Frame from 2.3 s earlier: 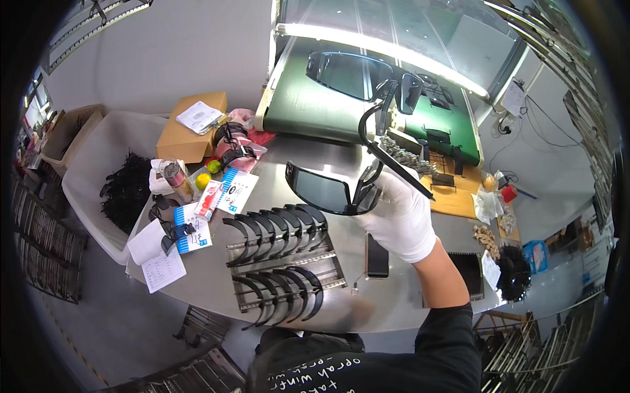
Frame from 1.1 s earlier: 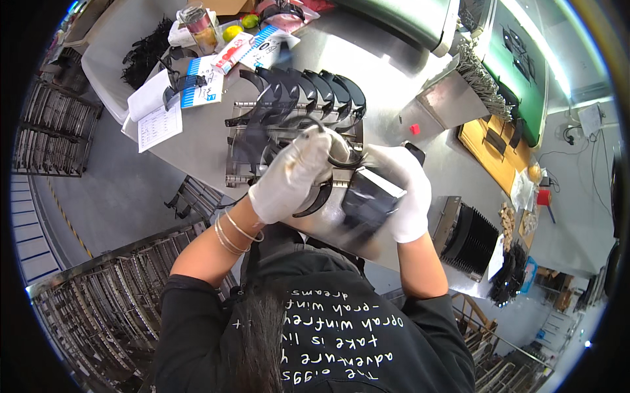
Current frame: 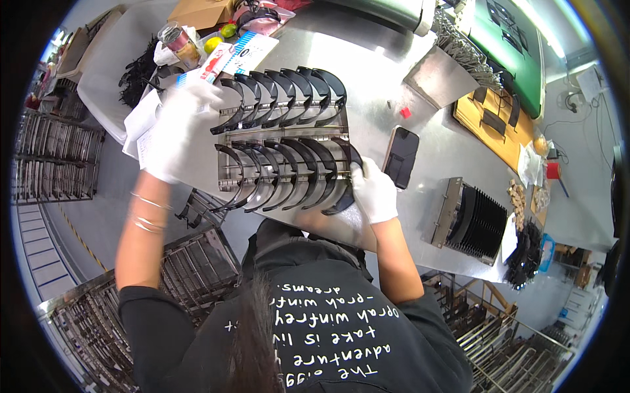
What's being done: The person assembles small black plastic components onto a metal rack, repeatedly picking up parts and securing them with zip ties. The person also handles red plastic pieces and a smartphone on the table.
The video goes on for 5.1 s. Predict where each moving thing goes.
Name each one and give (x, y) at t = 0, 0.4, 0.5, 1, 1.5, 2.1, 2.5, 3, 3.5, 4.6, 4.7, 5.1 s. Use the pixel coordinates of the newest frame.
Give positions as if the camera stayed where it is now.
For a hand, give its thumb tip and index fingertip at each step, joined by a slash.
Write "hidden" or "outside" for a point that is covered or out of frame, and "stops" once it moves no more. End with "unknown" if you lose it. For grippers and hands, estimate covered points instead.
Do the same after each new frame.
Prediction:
metal rack filled with two rows of curved black lenses: (283, 140) (284, 138) (288, 136) (294, 148) (247, 146) (251, 150) (253, 154) (253, 154) (261, 150) (298, 136) stops
curved dark sunglass lens: (348, 177) (343, 172) (341, 170) (326, 180) (318, 186) (301, 198) (302, 201) (307, 201) (329, 191) (360, 176) (359, 176) (353, 182)
curved dark sunglass lens: (228, 106) (233, 104) (235, 93) (231, 102) (223, 96) (228, 92) (231, 95) (234, 105) (233, 123) (246, 100) stops
thin metal rod: hidden hidden hidden (458, 43) (178, 175) (190, 169) (203, 176) (208, 173) (238, 178) (291, 171) (291, 171) (295, 175)
left hand: (206, 100)/(216, 90) (307, 155)/(311, 137) (282, 131)/(282, 125) (440, 13)/(444, 16) (155, 167)/(161, 162) (184, 164)/(187, 158) (200, 167)/(205, 165) (206, 162)/(223, 177) (208, 169)/(220, 177) (233, 180)/(229, 165) (232, 179)/(228, 166) (232, 181)/(227, 174)
right hand: (351, 165)/(357, 164) (351, 184)/(355, 181) (348, 178)/(352, 178) (335, 192)/(341, 193) (251, 155)/(240, 133) (250, 161)/(243, 125) (253, 157)/(240, 129) (246, 155)/(238, 130) (263, 153)/(251, 126) (328, 119)/(332, 94) (329, 120)/(334, 94) (364, 170)/(367, 163)

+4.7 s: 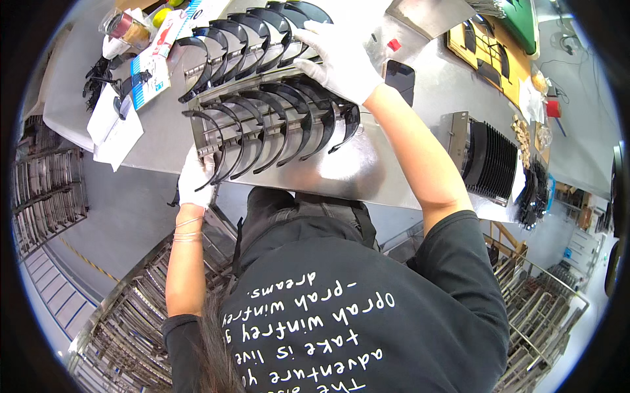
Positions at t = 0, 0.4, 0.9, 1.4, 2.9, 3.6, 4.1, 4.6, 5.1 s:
metal rack filled with two rows of curved black lenses: (271, 88) (270, 95) (261, 95) (279, 67) (276, 86) (277, 60) stops
curved dark sunglass lens: (351, 121) (344, 129) (334, 120) hidden hidden hidden hidden hidden hidden
red plastic clip: (393, 44) (393, 44) (364, 61) (318, 92) (272, 67) hidden hidden hidden hidden
white notepad of printed forms: (115, 130) (115, 130) (115, 130) (115, 130) (137, 121) (126, 139) (123, 136) (124, 141) (125, 134)
white paper slip with handwriting: hidden hidden hidden hidden (130, 143) (130, 143) (126, 141) (124, 141) (116, 99)
left hand: (208, 155)/(201, 141) (209, 156)/(203, 150) (205, 160)/(191, 131) (232, 155)/(230, 156) (109, 131)/(114, 130) (117, 170)/(114, 165) (120, 157)/(132, 161) (124, 160)/(125, 162) (129, 156)/(123, 146)
right hand: (305, 61)/(305, 31) (356, 113)/(357, 105) (395, 43)/(399, 42) (305, 94)/(311, 77) (277, 67)/(288, 58) (129, 140)/(129, 131) (127, 157)/(128, 143) (112, 128)/(119, 121) (100, 82)/(108, 74)

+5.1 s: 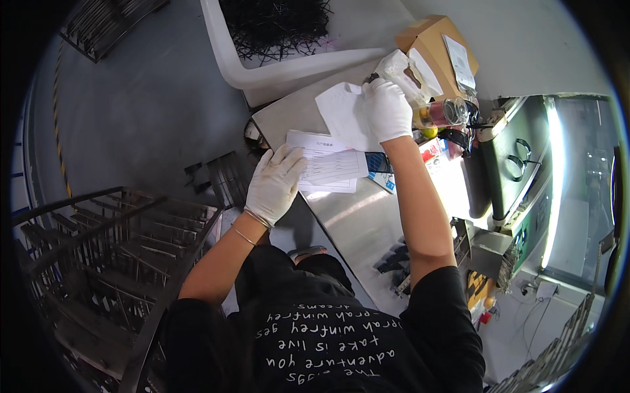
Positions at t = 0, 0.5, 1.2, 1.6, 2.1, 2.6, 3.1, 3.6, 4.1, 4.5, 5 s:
metal rack filled with two rows of curved black lenses: (455, 257) (455, 257) (455, 257) (455, 257) (455, 257) (455, 257) (455, 257) (455, 257) (431, 265) (492, 300) (497, 371)
red plastic clip: hidden (441, 262) (441, 262) (441, 262) (441, 262) (441, 262) (441, 262) (441, 262) (437, 255) (504, 301) (505, 368)
red plastic clip: hidden hidden hidden hidden hidden (463, 181) (436, 317) (412, 304) (408, 293) (466, 301) (577, 296)
white paper slip with handwriting: (346, 116) (379, 121) (399, 319) (415, 301) (369, 266) (403, 242) (392, 321) (392, 317) (387, 302) (483, 326) (479, 383)
left hand: (298, 177)/(303, 161) (286, 174)/(295, 155) (409, 310)/(408, 305) (407, 295)/(410, 295) (355, 259)/(353, 252) (386, 249)/(388, 247) (391, 310)/(385, 308) (400, 296)/(389, 292) (340, 296)/(339, 286) (355, 287)/(359, 281) (435, 299)/(443, 291)
right hand: (365, 86)/(375, 93) (393, 155)/(396, 149) (412, 311)/(407, 309) (470, 272)/(466, 270) (434, 105)/(433, 106) (470, 181)/(474, 169) (436, 319)/(441, 320) (413, 306)/(416, 302) (406, 304)/(414, 307) (497, 344)/(490, 351) outside

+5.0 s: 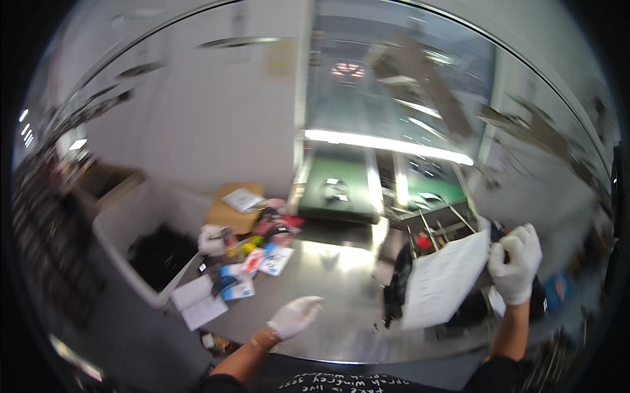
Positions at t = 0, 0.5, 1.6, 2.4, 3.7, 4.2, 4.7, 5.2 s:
metal rack filled with two rows of curved black lenses: (428, 253) (228, 82) (226, 95) (226, 95) hidden hidden hidden hidden
red plastic clip: (423, 242) (220, 80) hidden hidden hidden hidden hidden hidden
red plastic clip: (280, 170) (242, 38) hidden hidden hidden hidden hidden hidden
white paper slip with handwriting: (445, 280) (236, 57) hidden hidden hidden hidden hidden hidden
empty slotted metal rack: hidden hidden hidden outside (321, 328) stops
curved dark sunglass lens: hidden hidden hidden hidden (300, 271) (315, 296) (295, 294) (295, 294)
curved dark sunglass lens: hidden hidden hidden hidden (266, 303) (219, 288) (296, 307) (290, 293)
small black plastic sprue with ring: hidden hidden hidden hidden (280, 294) (226, 306) (278, 308) hidden
left hand: (313, 310)/(316, 301) (262, 331)/(263, 322) outside outside (293, 296)/(285, 286) (237, 305)/(235, 312) (263, 306)/(269, 312) (256, 303)/(262, 304)
right hand: (498, 240)/(503, 247) (257, 37)/(282, 45) (278, 366)/(266, 355) (301, 384)/(294, 374) (329, 283)/(323, 278) (313, 293)/(314, 294) (301, 298)/(297, 295) (307, 289)/(318, 296)

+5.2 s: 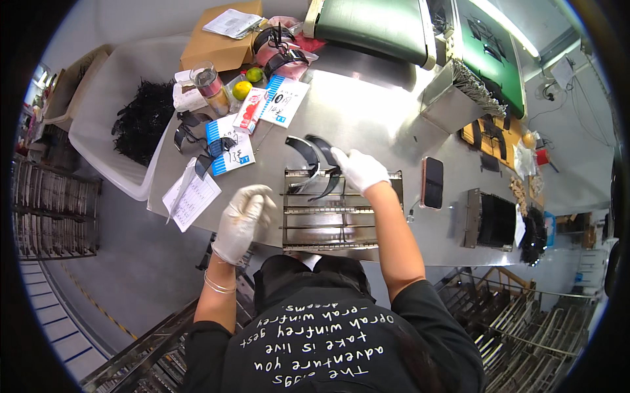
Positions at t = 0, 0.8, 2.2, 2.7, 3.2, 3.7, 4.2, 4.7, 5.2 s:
curved dark sunglass lens: (309, 162) (335, 178) hidden hidden hidden hidden hidden hidden hidden
black cross-and-ring lens sprue: hidden hidden (537, 184) (532, 199) (534, 229) (525, 228) (528, 241) (529, 247) (521, 250)
wide dark visor lens: hidden hidden (542, 201) (503, 221) (529, 227) stops
wide dark visor lens: hidden hidden (567, 170) (546, 193) (540, 248) (518, 219) (526, 223) (534, 227) (543, 231)
wide dark visor lens: hidden hidden (558, 169) (561, 167) (553, 191) (542, 193) (539, 218) (536, 237) (538, 229)
wide dark visor lens: hidden hidden (562, 228) (556, 231) (555, 212) (551, 214) (552, 209) (540, 236) (534, 231)
left hand: (259, 197)/(269, 194) (445, 287)/(431, 286) (547, 195)/(553, 172) (542, 199)/(539, 165) (537, 218)/(537, 202) (533, 216)/(523, 200) (536, 230)/(526, 227) (538, 255)/(522, 245) (525, 259)/(511, 241)
right hand: (333, 154)/(346, 161) (446, 211)/(442, 212) (530, 201)/(530, 185) (508, 217)/(499, 209) (531, 238)/(521, 221) (516, 215)/(507, 209) (519, 232)/(532, 206) (520, 247)/(522, 224) (536, 228)/(530, 223)

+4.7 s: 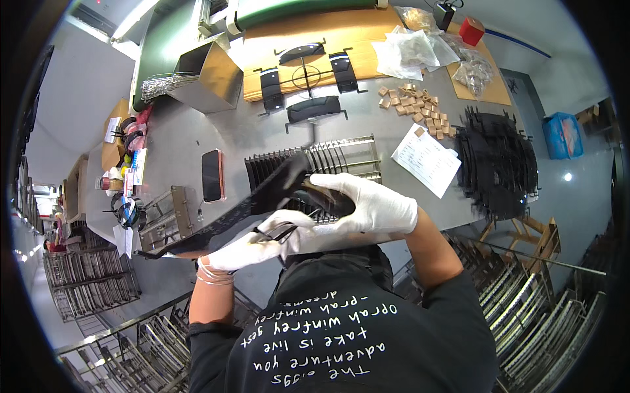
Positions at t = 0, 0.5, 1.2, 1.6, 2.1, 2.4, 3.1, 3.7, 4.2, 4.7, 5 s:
black cross-and-ring lens sprue: (271, 234) (214, 244) (275, 270) hidden hidden hidden hidden hidden hidden hidden hidden
wide dark visor lens: (347, 172) (338, 182) (338, 182) (338, 182) hidden hidden hidden hidden hidden hidden hidden
wide dark visor lens: (325, 199) (418, 162) (346, 180) (346, 180) hidden hidden hidden hidden hidden hidden hidden
wide dark visor lens: (231, 216) (181, 217) (306, 230) (362, 157) (362, 180) (348, 160) hidden hidden hidden hidden hidden
black cross-and-ring lens sprue: (306, 77) (306, 77) (306, 77) (306, 77) (306, 77) (306, 77) (332, 107) (199, 186) (226, 189) (215, 191) (209, 204)
wide dark visor lens: (344, 72) (344, 72) (344, 72) (344, 72) (344, 72) (344, 72) (339, 142) (366, 159) (356, 182) stops
wide dark visor lens: hidden hidden hidden hidden hidden hidden hidden (252, 142) (272, 139) (385, 162) (369, 177)
left hand: (282, 251)/(308, 221) (234, 259)/(249, 224) (274, 254)/(283, 245) (77, 229)/(71, 225) (297, 193)/(308, 174) (321, 184)/(346, 182) (328, 121)/(313, 75) (178, 182)/(171, 144) (211, 189)/(204, 144) (190, 173)/(221, 139) (184, 187)/(208, 153)
right hand: (332, 222)/(319, 176) (411, 161)/(399, 154) (332, 216)/(325, 167) (368, 148)/(359, 150) (351, 170)/(364, 155) (355, 103)/(365, 89) (327, 135)/(315, 108) (370, 157)/(364, 146) (350, 173)/(375, 134) (391, 151)/(374, 156) (370, 160)/(368, 147)

